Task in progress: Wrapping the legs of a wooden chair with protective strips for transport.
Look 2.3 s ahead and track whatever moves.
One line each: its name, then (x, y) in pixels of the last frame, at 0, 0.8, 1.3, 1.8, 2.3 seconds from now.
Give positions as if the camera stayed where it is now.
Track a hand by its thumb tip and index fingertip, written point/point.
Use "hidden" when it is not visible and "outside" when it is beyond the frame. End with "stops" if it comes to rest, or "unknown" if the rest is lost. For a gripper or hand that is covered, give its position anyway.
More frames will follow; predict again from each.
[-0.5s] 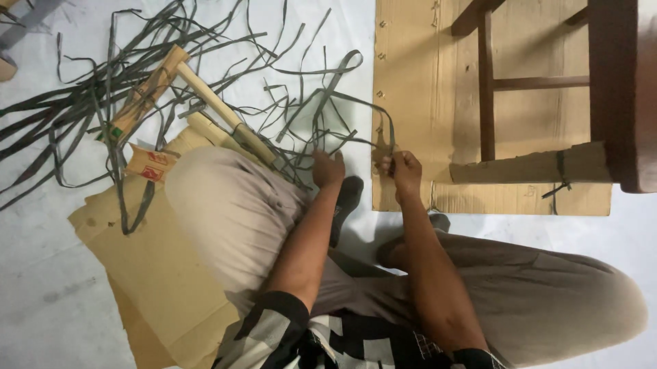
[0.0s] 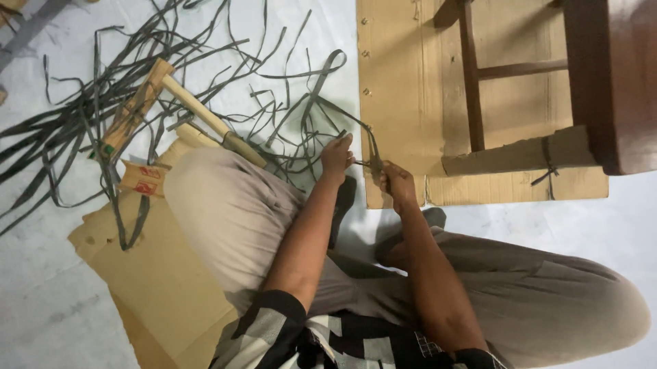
short dark tying strip: (360, 162) (405, 169) (418, 140) (483, 193) (513, 178)
long dark tying strip: (331, 105) (342, 118) stops
left hand: (349, 137)/(348, 140) (404, 173)/(400, 176) (414, 154)/(414, 156) (450, 146)/(447, 143) (513, 140)/(513, 132)
right hand: (386, 165)/(384, 164) (413, 161)/(411, 170) (423, 163)/(417, 165) (498, 212)/(489, 216) (519, 163)/(517, 163)

